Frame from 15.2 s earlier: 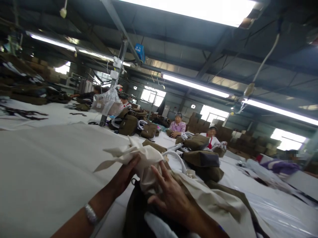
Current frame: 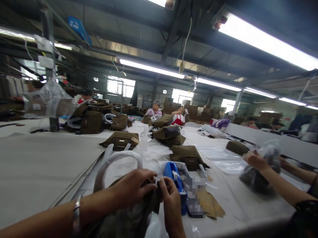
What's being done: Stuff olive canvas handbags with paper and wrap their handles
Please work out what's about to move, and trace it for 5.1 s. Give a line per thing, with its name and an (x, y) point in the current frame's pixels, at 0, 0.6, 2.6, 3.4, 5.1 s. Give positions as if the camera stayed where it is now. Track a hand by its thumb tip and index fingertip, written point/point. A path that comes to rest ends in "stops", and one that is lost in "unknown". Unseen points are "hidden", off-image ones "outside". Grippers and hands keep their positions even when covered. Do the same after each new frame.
olive canvas handbag: (130, 208) (130, 200) (129, 211) (132, 202) hidden
right hand: (161, 180)/(160, 181) (162, 183)/(161, 181) (175, 173)/(174, 174) (153, 180)/(148, 191) (158, 181)/(158, 177)

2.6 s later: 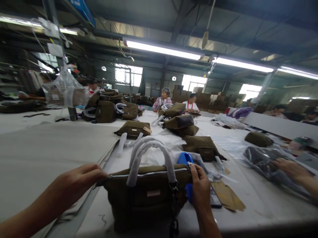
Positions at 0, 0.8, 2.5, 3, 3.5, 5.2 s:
olive canvas handbag: (148, 197) (154, 194) hidden hidden (128, 161) (125, 179)
white wrapping strip: hidden hidden hidden (165, 157) (149, 158) hidden
right hand: (194, 165)/(191, 165) (174, 173)/(168, 183) (172, 169)/(171, 166) (167, 163)/(163, 154) (150, 162)/(146, 161) unknown

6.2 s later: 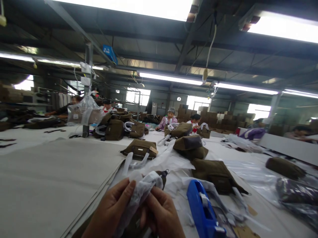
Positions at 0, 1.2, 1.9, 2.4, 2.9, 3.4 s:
olive canvas handbag: (137, 215) (142, 218) (136, 221) (131, 219) (138, 217) (137, 219)
white wrapping strip: (145, 188) (150, 173) (150, 172) (136, 175) (142, 173) (140, 192)
left hand: (138, 180)/(141, 189) (144, 173)/(151, 167) (146, 177)/(151, 166) (134, 158)/(130, 153) (144, 178)/(147, 166) (136, 196)/(140, 180)
right hand: (144, 188)/(136, 202) (152, 168)/(148, 177) (151, 178)/(154, 171) (142, 196)/(141, 199) (174, 206)/(167, 202) (164, 233)/(164, 226)

